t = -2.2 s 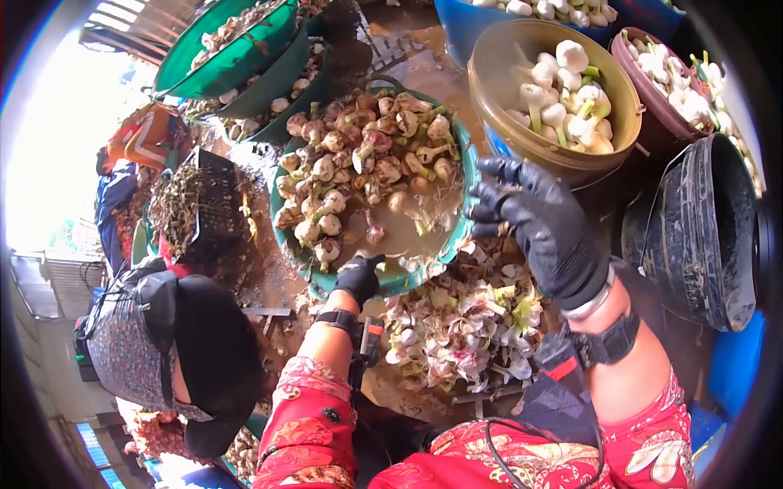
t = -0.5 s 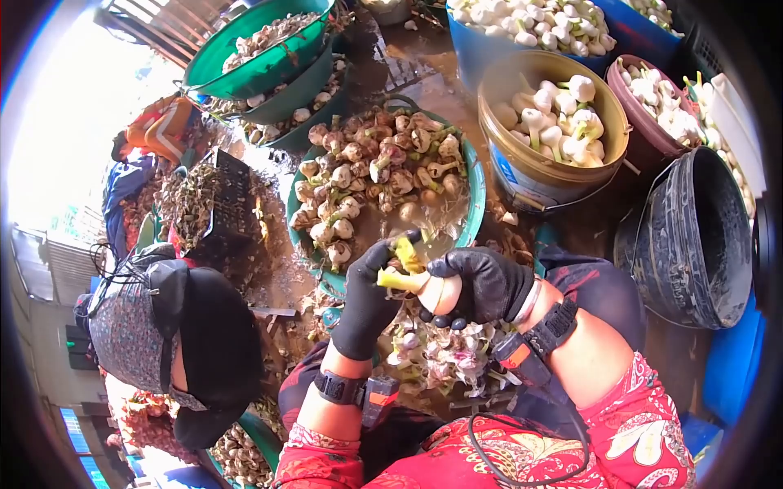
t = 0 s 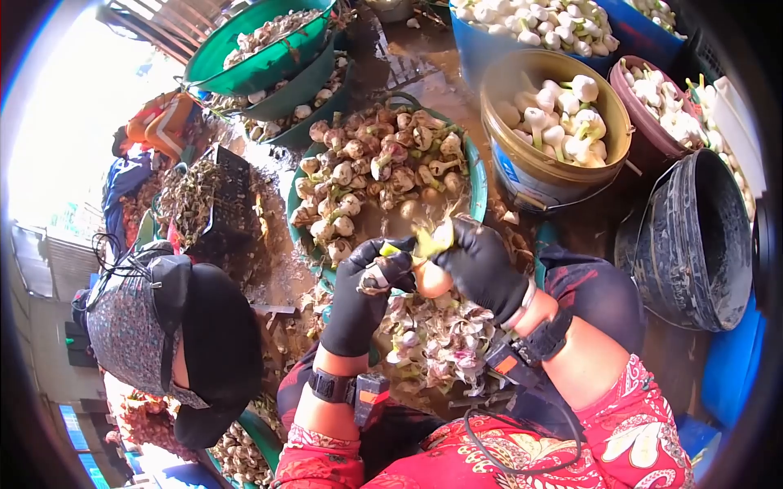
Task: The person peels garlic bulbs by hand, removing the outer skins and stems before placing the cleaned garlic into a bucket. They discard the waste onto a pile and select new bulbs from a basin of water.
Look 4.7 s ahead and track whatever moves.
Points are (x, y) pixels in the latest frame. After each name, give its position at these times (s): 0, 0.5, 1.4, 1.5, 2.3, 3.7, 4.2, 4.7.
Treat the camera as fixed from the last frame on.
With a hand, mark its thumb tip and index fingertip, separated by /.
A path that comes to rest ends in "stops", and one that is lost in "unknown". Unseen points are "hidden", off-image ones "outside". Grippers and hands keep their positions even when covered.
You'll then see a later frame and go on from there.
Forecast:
garlic bulb with green stem: (432, 276) (389, 253) hidden hidden hidden hidden hidden hidden
pinkish garlic bulb: hidden hidden hidden (395, 236) (420, 254) (419, 249) (436, 254) (422, 263)
left hand: (402, 262)/(408, 247) (366, 249)/(369, 250) (394, 238)/(388, 228) (398, 243)/(393, 237) (393, 254)/(399, 261) (385, 256)/(397, 249) (392, 260)/(414, 251) (392, 270)/(385, 258)
right hand: (428, 253)/(423, 245) (451, 315)/(432, 264) (483, 195)/(478, 184) (480, 194)/(475, 183) (421, 271)/(413, 231) (420, 253)/(410, 235) (445, 263)/(426, 240) (440, 277)/(416, 239)

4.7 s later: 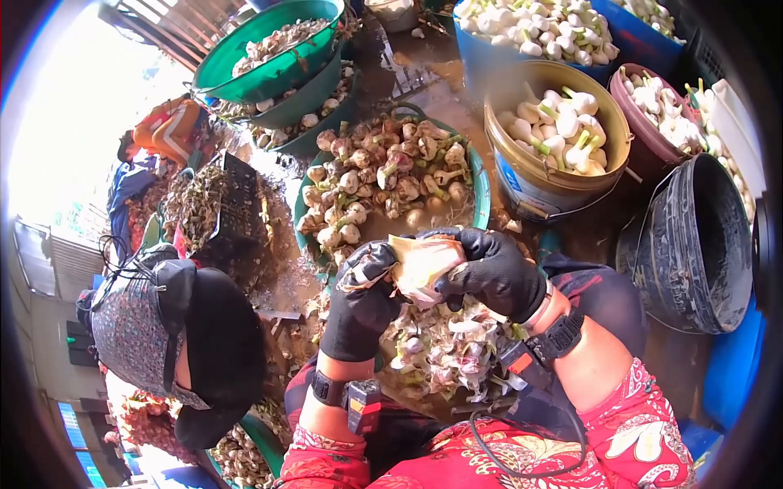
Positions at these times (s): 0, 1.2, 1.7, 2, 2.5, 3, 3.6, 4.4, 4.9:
pinkish garlic bulb: (427, 268) (444, 281) (442, 286) (439, 288) (400, 261) (366, 252) (422, 256) stops
left hand: (399, 275)/(391, 263) (426, 271)/(425, 273) (430, 280)/(430, 268) (428, 278)/(432, 270) (367, 276)/(361, 249) (352, 253)/(364, 234) (421, 265)/(427, 237) (430, 271)/(434, 235) (439, 289)/(437, 261)
right hand: (445, 281)/(422, 245) (458, 247)/(463, 242) (446, 267)/(443, 266) (449, 257)/(458, 260) (453, 291)/(436, 260) (493, 257)/(459, 222) (458, 263)/(451, 236) (466, 253)/(452, 228) (472, 265)/(454, 243)

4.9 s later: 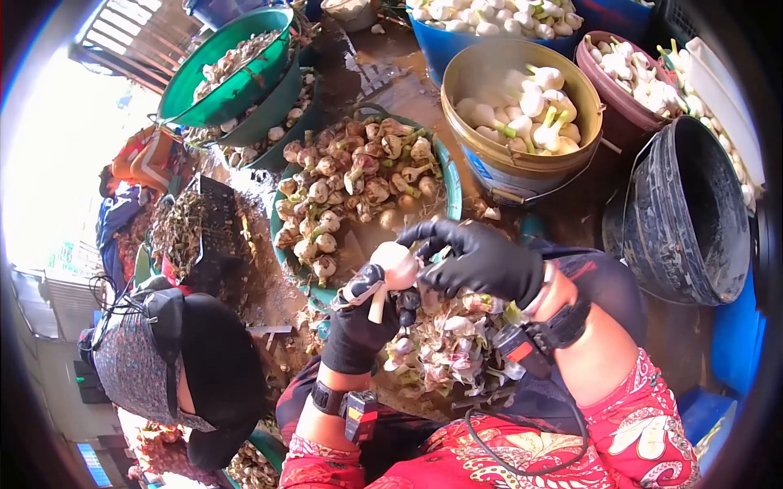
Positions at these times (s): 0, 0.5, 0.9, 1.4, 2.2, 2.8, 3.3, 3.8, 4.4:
pinkish garlic bulb: (393, 265) (413, 126) (517, 61) stops
clump of wet garlic skins and roots: (424, 225) (424, 225) (434, 220) (465, 269) hidden hidden hidden hidden hidden
garlic bulb with thick green stem: hidden hidden hidden hidden hidden (398, 250) (389, 256) (407, 281) (404, 277)
left hand: (403, 297)/(396, 269) (382, 172)/(391, 137) (437, 224)/(418, 206) (469, 292)/(479, 277) (409, 232)/(410, 216) (376, 259)/(378, 237) (349, 257)/(356, 252) (368, 279)/(368, 261) (352, 265)/(360, 251)
right hand: (430, 271)/(410, 249) (467, 252)/(465, 244) (508, 178)/(501, 169) (494, 185)/(491, 175) (465, 196)/(462, 186) (392, 275)/(384, 224) (371, 291)/(372, 229) (394, 257)/(378, 281) (393, 267)/(381, 252)

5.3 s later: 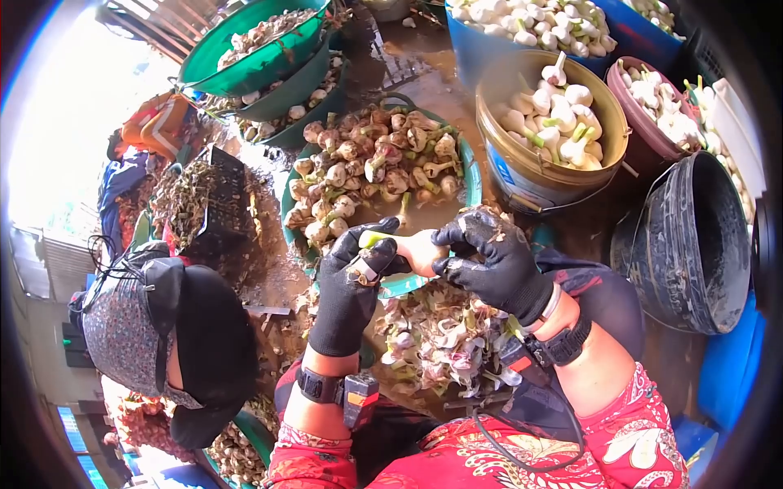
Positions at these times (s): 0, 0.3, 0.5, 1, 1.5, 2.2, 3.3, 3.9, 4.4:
garlic bulb with thick green stem: (422, 252) (422, 255) (395, 247) (456, 110) (554, 81) stops
garlic bulb with slender stem: (403, 220) (403, 220) (403, 220) (403, 220) (406, 216) (432, 235) (427, 243) (432, 275) (433, 270)
left hand: (386, 245)/(392, 225) (384, 248)/(388, 232) (341, 237)/(360, 226) (396, 149)/(401, 120) (412, 217)/(404, 212) (405, 221)/(415, 229) (409, 258)/(412, 234) (410, 272)/(412, 260) (402, 262)/(410, 242)
right hand: (445, 264)/(446, 244) (447, 280)/(443, 268) (466, 307)/(463, 300) (454, 305)/(457, 289) (463, 277)/(464, 259) (428, 266)/(436, 204) (438, 232)/(425, 227) (439, 238)/(425, 262) (433, 243)/(420, 244)

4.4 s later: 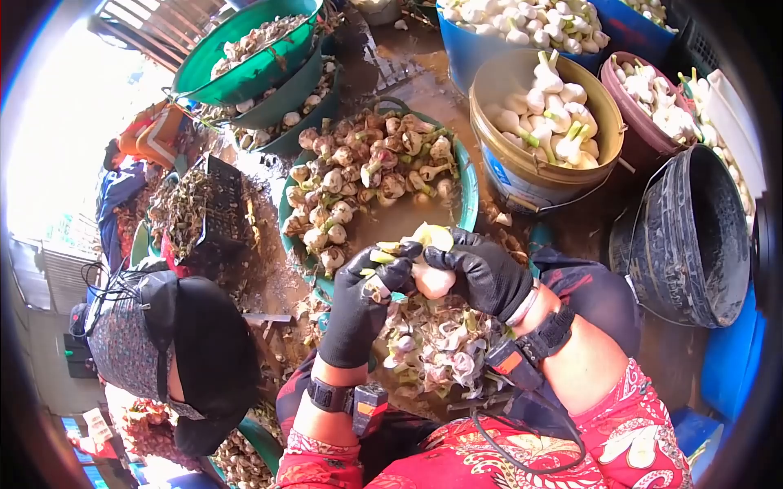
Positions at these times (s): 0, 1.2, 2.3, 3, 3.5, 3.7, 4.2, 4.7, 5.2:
garlic bulb with slender stem: (432, 275) (419, 242) (415, 239) (594, 108) stops
left hand: (400, 270)/(407, 250) (396, 246)/(403, 240) (410, 245)/(413, 227) (386, 165)/(382, 145) (390, 154)/(387, 148) (372, 134)/(371, 128) (386, 174)/(385, 170) (330, 141)/(328, 139) (383, 185)/(379, 186)
right hand: (430, 250)/(418, 251) (433, 252)/(445, 245) (451, 311)/(453, 307) (494, 207)/(493, 201) (490, 162)/(485, 154) (485, 151)/(483, 148) (473, 144)/(467, 145) (458, 142)/(460, 144) (455, 161)/(453, 158)

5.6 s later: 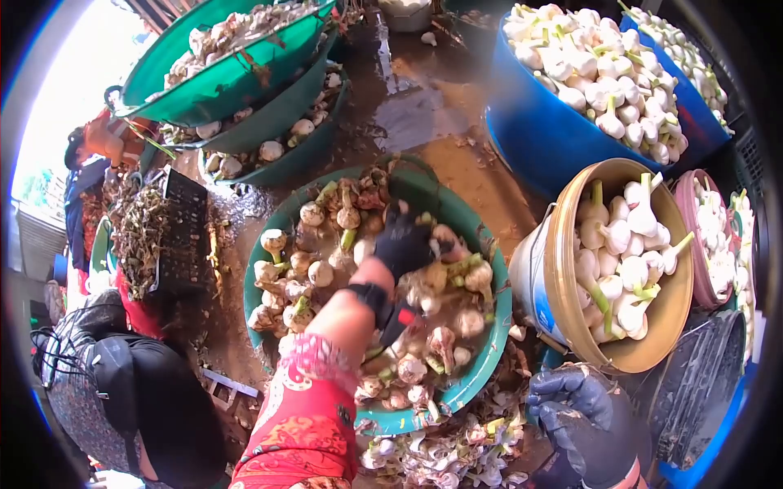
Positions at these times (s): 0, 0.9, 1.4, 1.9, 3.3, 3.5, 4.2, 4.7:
garlic bulb with brownish stem: hidden hidden (405, 390) (446, 446) outside outside outside outside
left hand: (444, 248)/(427, 233) (310, 270)/(307, 253) (388, 396)/(410, 385) (416, 453)/(420, 447) outside outside outside outside
right hand: (552, 411)/(540, 386) (556, 423)/(550, 400) (543, 465)/(542, 444) outside/(502, 468) outside/(497, 487) outside/(494, 481) outside outside

